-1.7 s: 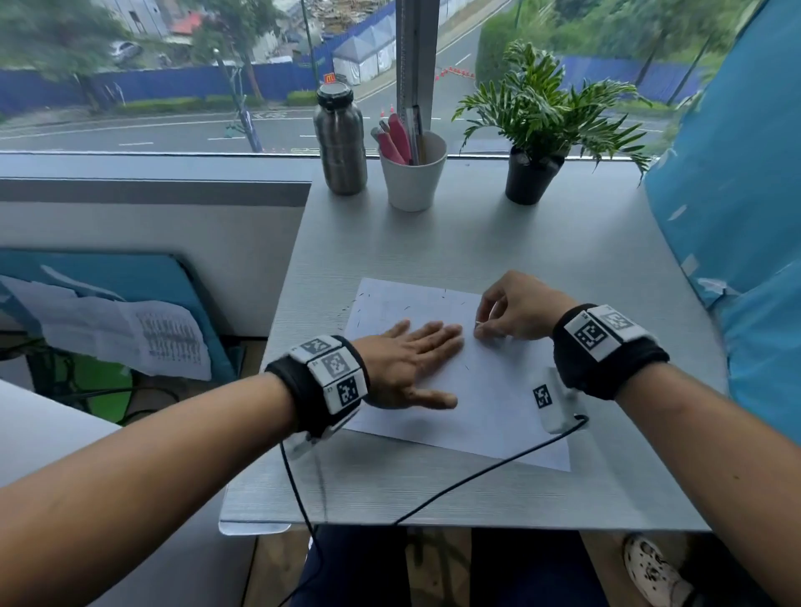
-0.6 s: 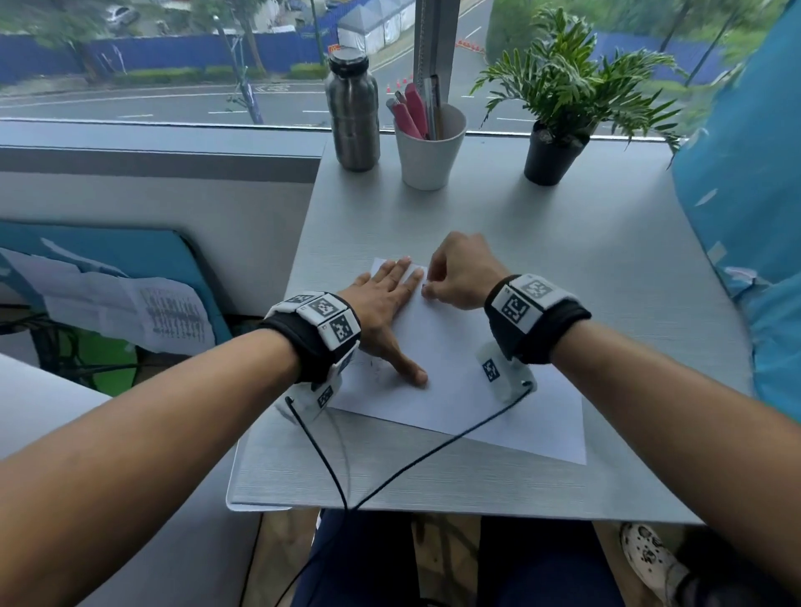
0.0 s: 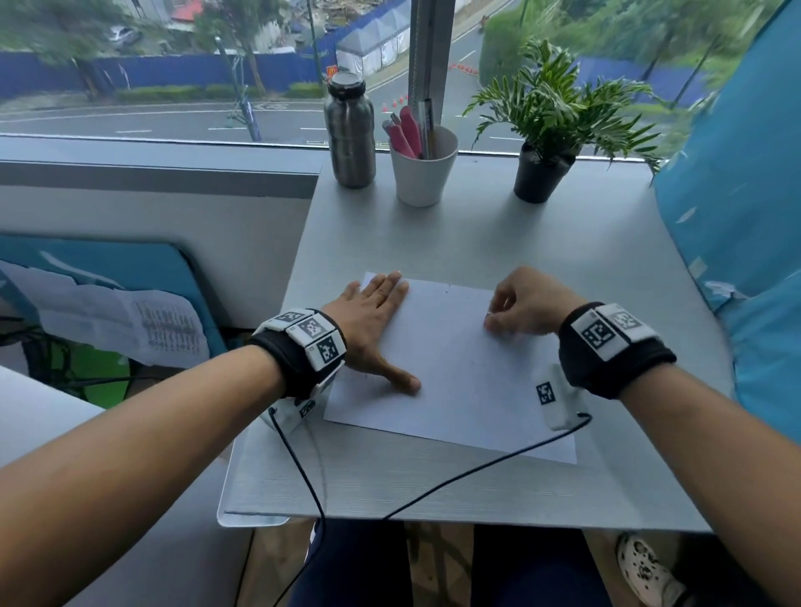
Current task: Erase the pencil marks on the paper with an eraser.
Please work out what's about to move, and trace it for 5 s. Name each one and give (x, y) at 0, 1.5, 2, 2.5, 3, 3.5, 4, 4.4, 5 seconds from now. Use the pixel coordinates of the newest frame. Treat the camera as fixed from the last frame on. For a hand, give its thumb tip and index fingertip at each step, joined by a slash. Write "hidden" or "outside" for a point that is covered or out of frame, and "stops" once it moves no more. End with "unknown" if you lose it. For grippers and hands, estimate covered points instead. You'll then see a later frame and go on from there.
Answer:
small gray-white eraser: (487, 319) (412, 305) (400, 306) (401, 300) (404, 299) (398, 298) (401, 300) stops
left hand: (417, 386)/(404, 281) (398, 401)/(390, 292) (396, 407)/(391, 292) stops
right hand: (488, 319)/(493, 318) (416, 308)/(415, 306) (399, 305)/(405, 303) (404, 301)/(403, 302) (402, 299)/(403, 295) (399, 304)/(401, 301) (401, 303)/(404, 299) (399, 329)/(400, 327) (405, 307)/(406, 303)

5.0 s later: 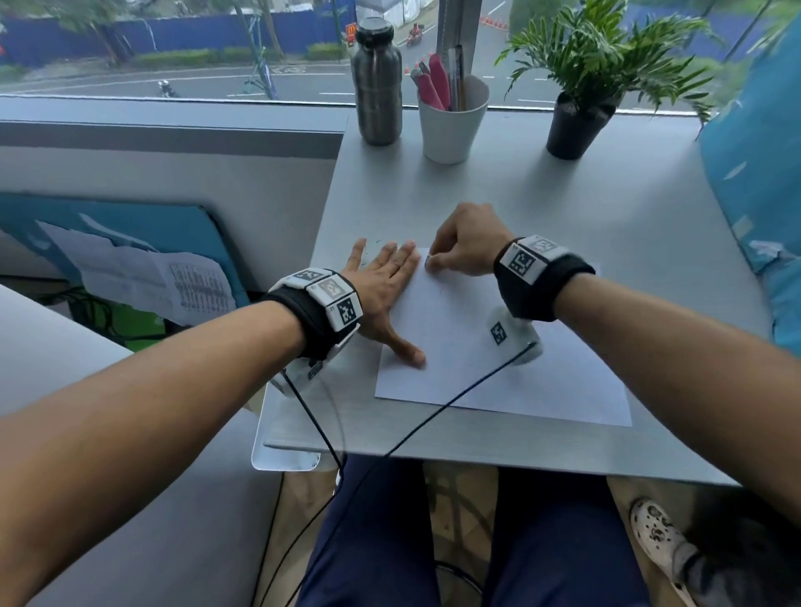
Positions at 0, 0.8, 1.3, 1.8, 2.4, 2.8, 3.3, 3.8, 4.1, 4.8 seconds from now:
small gray-white eraser: (428, 262) (417, 280) (422, 271) (449, 289) (418, 340) (412, 360) (412, 348) (494, 314) stops
left hand: (425, 359)/(416, 249) (426, 361)/(416, 249) (423, 367)/(417, 249) (424, 369)/(416, 247) (408, 401)/(416, 277) (409, 404)/(415, 278) (408, 404)/(415, 278) (407, 384)/(397, 275) (449, 456)/(477, 379) (428, 297)/(403, 242)
right hand: (431, 263)/(432, 260) (420, 283)/(424, 283) (427, 274)/(428, 274) (452, 290)/(452, 290) (421, 342)/(425, 341) (420, 360)/(426, 361) (422, 340)/(424, 341) (496, 320)/(501, 320) (490, 317)/(495, 318) (490, 318)/(495, 320)

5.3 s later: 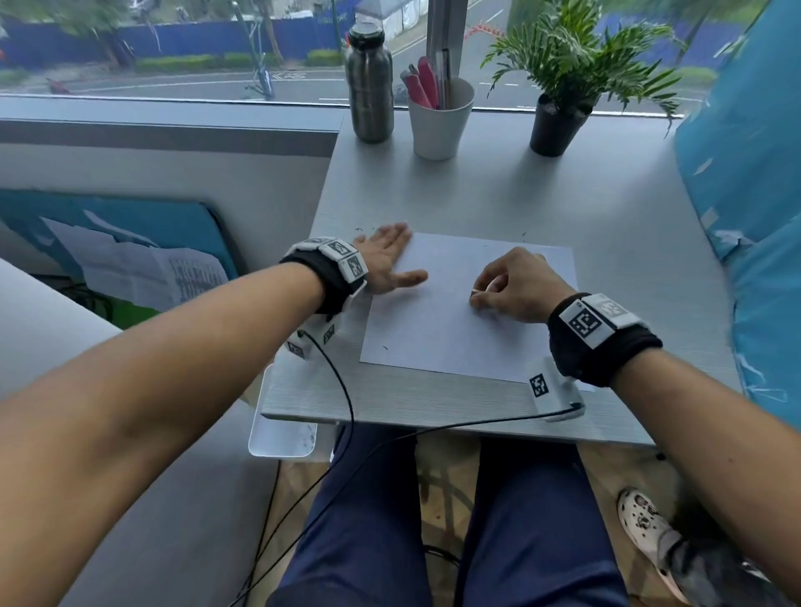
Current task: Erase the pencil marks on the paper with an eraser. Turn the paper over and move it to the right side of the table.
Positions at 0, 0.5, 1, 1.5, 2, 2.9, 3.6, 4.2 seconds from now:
white paper sheet: (477, 307) (477, 307) (477, 307) (477, 307) (477, 307) (481, 302) (497, 275) (530, 150)
small gray-white eraser: (473, 297) (474, 295) (450, 315) (483, 302) (515, 290) (531, 268) (568, 223) (616, 137)
left hand: (423, 279)/(406, 231) (384, 389)/(394, 321) (415, 356)/(426, 281) (416, 360)/(424, 281) (413, 358)/(427, 279) (430, 359)/(426, 274) (424, 308)/(402, 256) (387, 248)/(373, 219)
right hand: (472, 299)/(477, 300) (471, 300)/(476, 300) (452, 316)/(451, 311) (424, 315)/(424, 315) (512, 291)/(519, 291) (531, 263)/(537, 266) (565, 222)/(576, 216) (612, 141)/(620, 129)

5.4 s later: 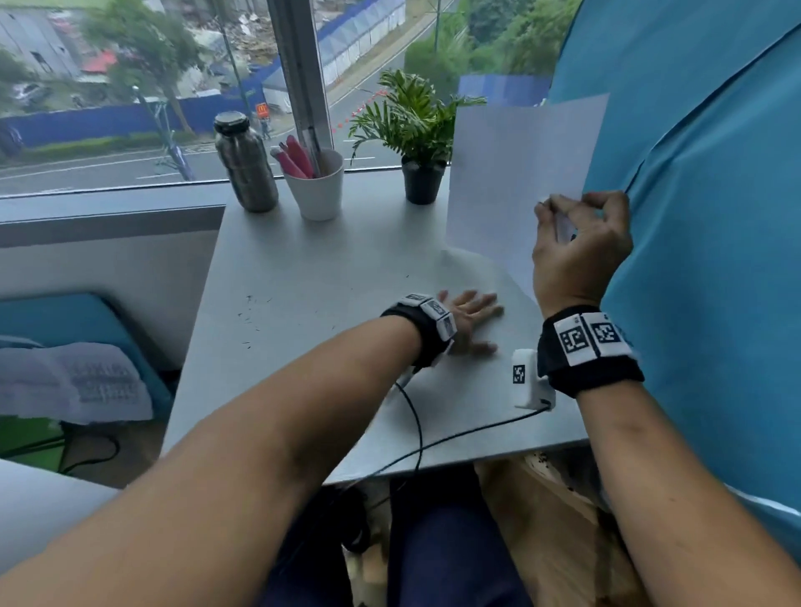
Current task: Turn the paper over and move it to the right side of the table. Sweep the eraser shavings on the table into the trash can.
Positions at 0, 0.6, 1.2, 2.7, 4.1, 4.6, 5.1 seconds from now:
white paper sheet: (519, 194) (532, 225) (508, 266) (485, 283) stops
small gray-white eraser: (546, 204) hidden hidden (495, 315) stops
left hand: (495, 346)/(497, 303) (452, 310)/(423, 261) (374, 315)/(337, 275) (424, 346)/(413, 301) (386, 294)/(367, 261) (256, 374)/(252, 318) (229, 338)/(249, 323)
right hand: (546, 203)/(551, 201) (556, 241)/(562, 238) (551, 269)/(555, 266) (485, 333)/(510, 308) (491, 349)/(507, 310) (426, 324)/(446, 322) (325, 340)/(344, 312)

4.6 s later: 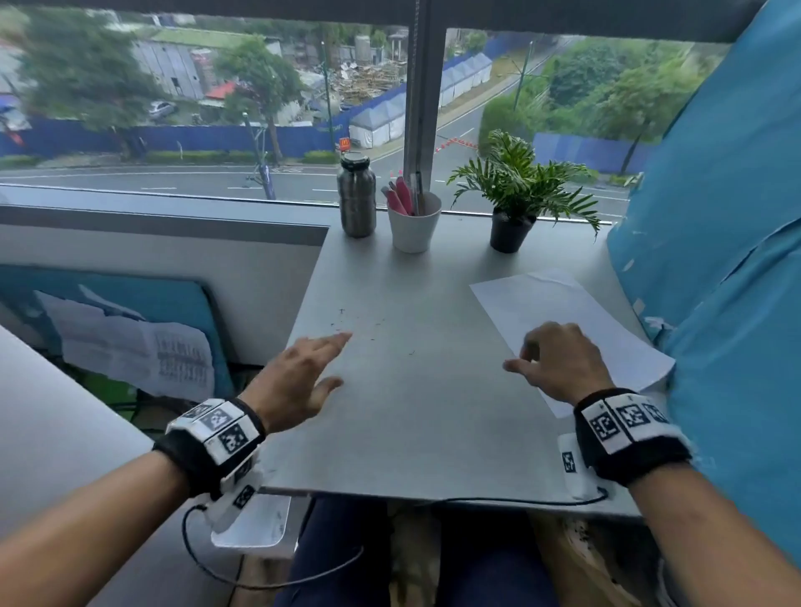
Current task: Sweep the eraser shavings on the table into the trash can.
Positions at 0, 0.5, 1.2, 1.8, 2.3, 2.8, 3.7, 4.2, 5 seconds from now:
dark eraser shavings: (343, 319) (343, 319) (343, 319) (339, 346) (323, 343) (349, 344) hidden hidden (330, 345)
left hand: (345, 381)/(349, 330) (326, 344)/(344, 334) (294, 479)/(310, 411) (302, 460)/(284, 391) (309, 485)/(337, 417) (330, 381)/(348, 333) (365, 385)/(366, 331) (364, 381)/(371, 332) (392, 308)/(389, 283)
right hand: (504, 365)/(525, 367) (405, 362)/(423, 339) (372, 347)/(423, 304) (322, 331)/(360, 291) (317, 353)/(341, 328) (364, 329)/(374, 335) (560, 421)/(582, 447) (583, 432)/(613, 472) (585, 429)/(616, 473)

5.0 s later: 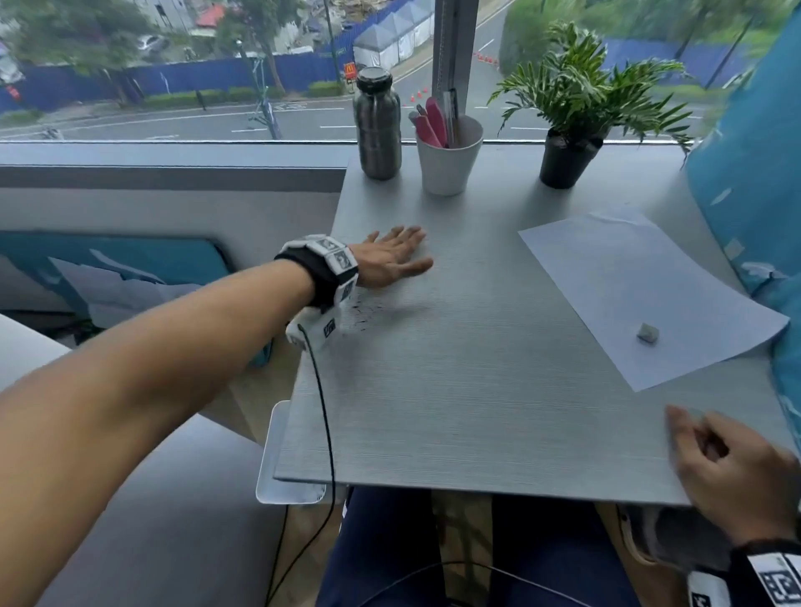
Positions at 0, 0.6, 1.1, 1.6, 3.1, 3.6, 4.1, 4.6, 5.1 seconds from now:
white trash can: (288, 461) (288, 461) (288, 461) (288, 461) hidden hidden (274, 357) (273, 363) (270, 368)
left hand: (430, 268)/(423, 236) (407, 369)/(424, 301) (401, 353)/(395, 295) unknown

